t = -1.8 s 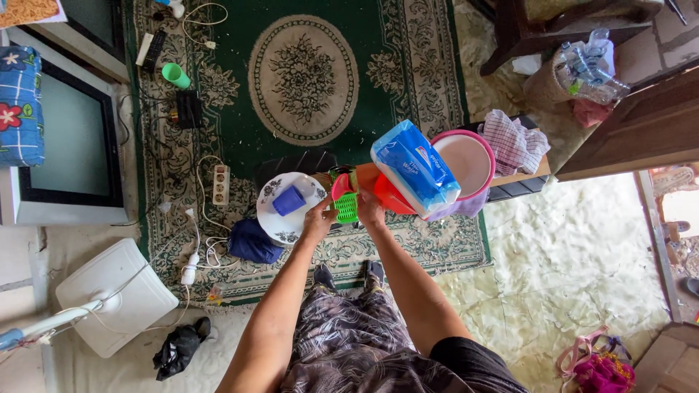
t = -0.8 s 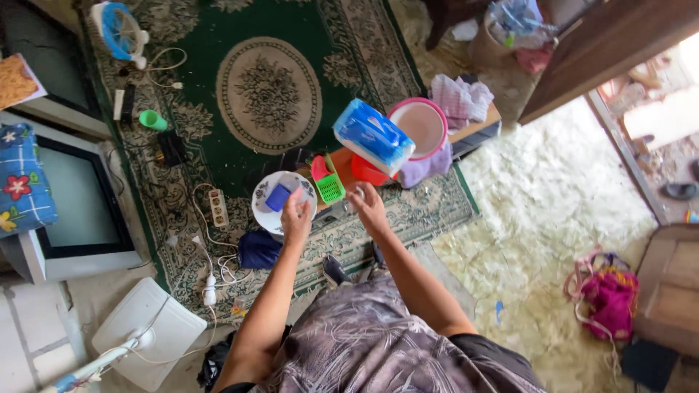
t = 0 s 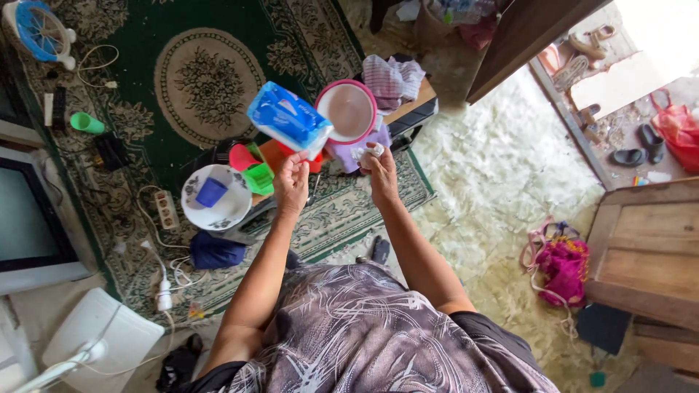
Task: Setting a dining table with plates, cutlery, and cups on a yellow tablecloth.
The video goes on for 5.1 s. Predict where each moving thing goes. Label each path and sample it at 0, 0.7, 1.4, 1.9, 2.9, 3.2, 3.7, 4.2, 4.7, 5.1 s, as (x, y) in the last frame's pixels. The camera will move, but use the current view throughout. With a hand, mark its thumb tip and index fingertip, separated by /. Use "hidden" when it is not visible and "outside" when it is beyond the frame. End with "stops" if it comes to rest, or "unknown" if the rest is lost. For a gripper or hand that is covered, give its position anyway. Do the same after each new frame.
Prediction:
pink plastic colander: (346, 112) (346, 112) (346, 112) (349, 146) (359, 144) (339, 164) (302, 182) (311, 164) (320, 159) (325, 159)
stack of white bowls: (346, 111) (346, 111) (346, 111) (349, 145) (359, 143) (340, 163) (306, 179) (322, 160) (330, 158) (332, 160)
crumpled white tissue: (372, 152) (412, 137) hidden hidden hidden (365, 139) hidden hidden hidden hidden
left hand: (306, 163)/(306, 154) (356, 159)/(352, 149) (354, 153)/(343, 145) (347, 165)/(325, 164) (339, 171)/(327, 175) (311, 202)/(303, 198) (273, 211)/(262, 200) (286, 186)/(263, 176) (291, 182)/(272, 169) (297, 181)/(279, 165)
right hand: (369, 154)/(368, 144) (408, 144)/(405, 136) (376, 135)/(383, 133) (366, 143)/(368, 120) (377, 130)/(374, 120) (360, 145)/(356, 131) (331, 160)/(327, 125) (347, 146)/(353, 130) (356, 144)/(360, 128) (356, 149)/(364, 125)

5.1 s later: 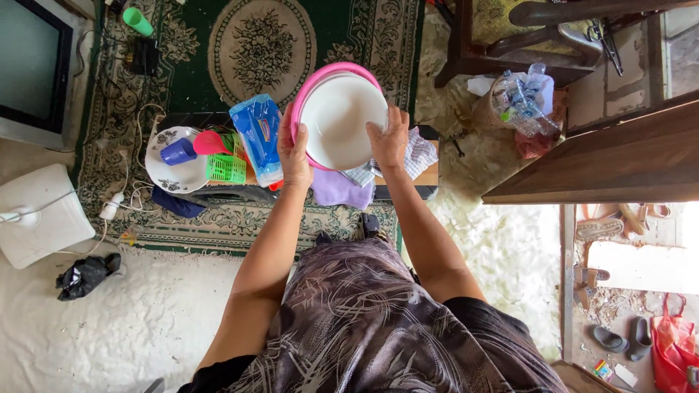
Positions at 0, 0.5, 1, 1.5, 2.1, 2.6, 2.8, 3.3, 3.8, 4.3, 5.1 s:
pink plastic colander: (336, 115) (340, 132) (336, 118) (339, 115) (321, 120) (298, 134) (302, 140) (333, 151) (341, 156) (340, 154) (327, 182)
stack of white bowls: (343, 121) (346, 134) (352, 130) (356, 124) (366, 120) (390, 113) (386, 126) (374, 159) stops
crumpled white tissue: hidden hidden hidden hidden (405, 131) (423, 132) (416, 140) hidden hidden hidden hidden
left hand: (303, 125)/(293, 104) (310, 139)/(299, 117) (304, 126)/(293, 107) (310, 125)/(297, 109) (302, 131)/(285, 119) (272, 162)/(260, 156) (279, 170)/(268, 170) (306, 173)/(301, 168) (313, 176)/(312, 169) (312, 170)/(306, 164) (291, 213)/(289, 195)
right hand: (369, 125)/(386, 106) (364, 133)/(383, 117) (378, 129)/(389, 123) (383, 127)/(388, 115) (392, 127)/(400, 120) (414, 127)/(421, 121) (409, 138)/(418, 131) (386, 159)/(395, 152) (377, 163)/(390, 155) (377, 159)/(391, 153) (372, 161)/(364, 158)

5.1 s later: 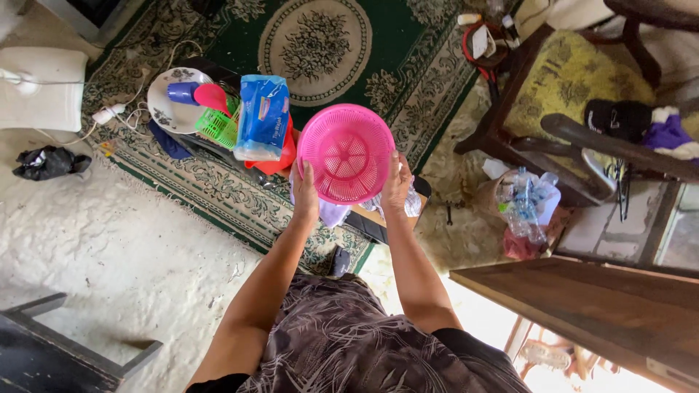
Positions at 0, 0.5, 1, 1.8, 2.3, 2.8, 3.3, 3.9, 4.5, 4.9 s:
pink plastic colander: (346, 154) (276, 165) (176, 226) outside outside outside outside outside outside outside
crumpled white tissue: hidden (348, 155) (244, 186) hidden hidden outside hidden hidden hidden hidden
left hand: (303, 161)/(306, 150) (223, 201)/(225, 173) (135, 283)/(136, 253) outside outside outside outside outside outside outside
right hand: (395, 153)/(386, 151) (336, 141)/(326, 136) (223, 183)/(216, 180) (51, 367)/(51, 366) outside outside outside outside outside outside

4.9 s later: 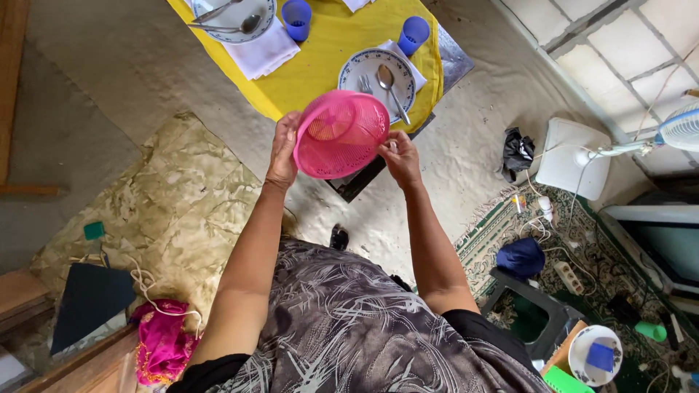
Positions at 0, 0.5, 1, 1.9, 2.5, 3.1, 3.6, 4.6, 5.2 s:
pink plastic colander: (341, 134) (351, 106) (392, 93) (392, 105) (392, 89) (345, 74) (348, 33) outside outside
crumpled white tissue: hidden (406, 111) (388, 97) (356, 107) (373, 109) (388, 111) (398, 76) (393, 39) (395, 60)
left hand: (290, 130)/(296, 111) (310, 115)/(305, 95) (345, 93)/(347, 76) (348, 101)/(356, 94) (350, 88)/(350, 64) (302, 79)/(302, 64) (294, 49)/(298, 49) (307, 9)/(308, 5) (329, 20)/(330, 12)
right hand: (377, 145)/(381, 137) (389, 121)/(405, 111) (397, 99)/(402, 86) (360, 116)/(361, 111) (355, 119)/(361, 120) (392, 113)/(388, 104) (389, 71)/(386, 70) (385, 33)/(384, 35) (391, 53)/(393, 56)

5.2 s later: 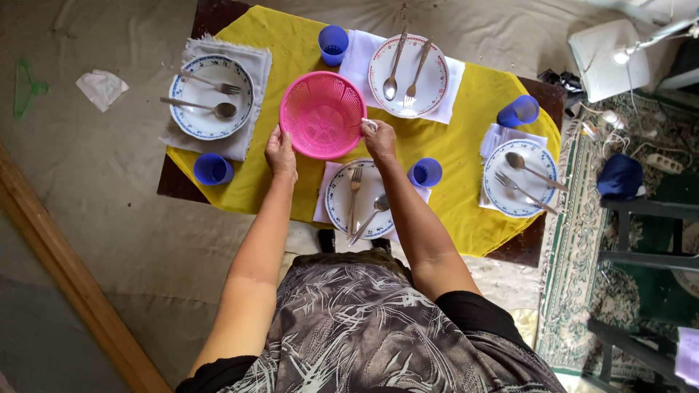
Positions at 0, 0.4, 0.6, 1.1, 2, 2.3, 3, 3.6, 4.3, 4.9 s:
crumpled white tissue: (369, 124) (370, 124) (372, 126) (406, 149) (516, 246) (542, 290) (581, 337) (611, 341) (651, 323) hidden
left hand: (287, 130)/(283, 119) (290, 126)/(287, 116) (287, 128)/(281, 120) (311, 126)/(303, 113) (464, 192)/(469, 182) (498, 229)/(504, 220) (540, 264)/(546, 256) (587, 268)/(596, 261) (607, 245)/(614, 240) (653, 229)/(654, 223)
right hand: (362, 122)/(365, 121) (362, 123)/(364, 120) (364, 124)/(370, 120) (415, 133)/(414, 130) (527, 248)/(533, 238) (553, 290)/(559, 282) (602, 341)/(594, 334) (621, 341)/(626, 340) (671, 320)/(672, 324) (693, 286)/(694, 285)

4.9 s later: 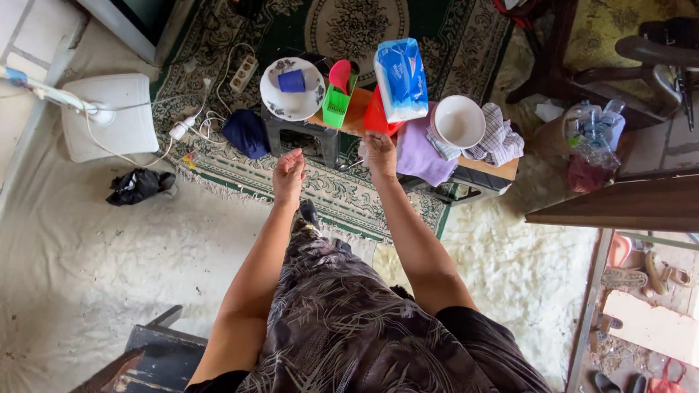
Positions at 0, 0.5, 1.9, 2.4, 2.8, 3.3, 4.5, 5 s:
pink plastic rice spoon: (340, 75) (340, 75) (325, 70) (316, 57) (293, 41) (228, 74) (239, 244) (226, 319)
crumpled white tissue: hidden hidden hidden hidden hidden hidden (256, 224) (239, 297)
left hand: (302, 159)/(300, 151) (305, 106)/(302, 104) (318, 94)/(315, 91) (309, 83)/(307, 85) (296, 81)/(292, 77) (261, 97)/(255, 89) (251, 231)/(236, 218) (247, 288)/(237, 276)
right hand: (367, 136)/(368, 133) (344, 108)/(344, 107) (333, 107)/(336, 102) (329, 96)/(332, 90) (314, 79)/(317, 70) (266, 89)/(266, 82) (250, 222)/(239, 222) (232, 284)/(221, 293)

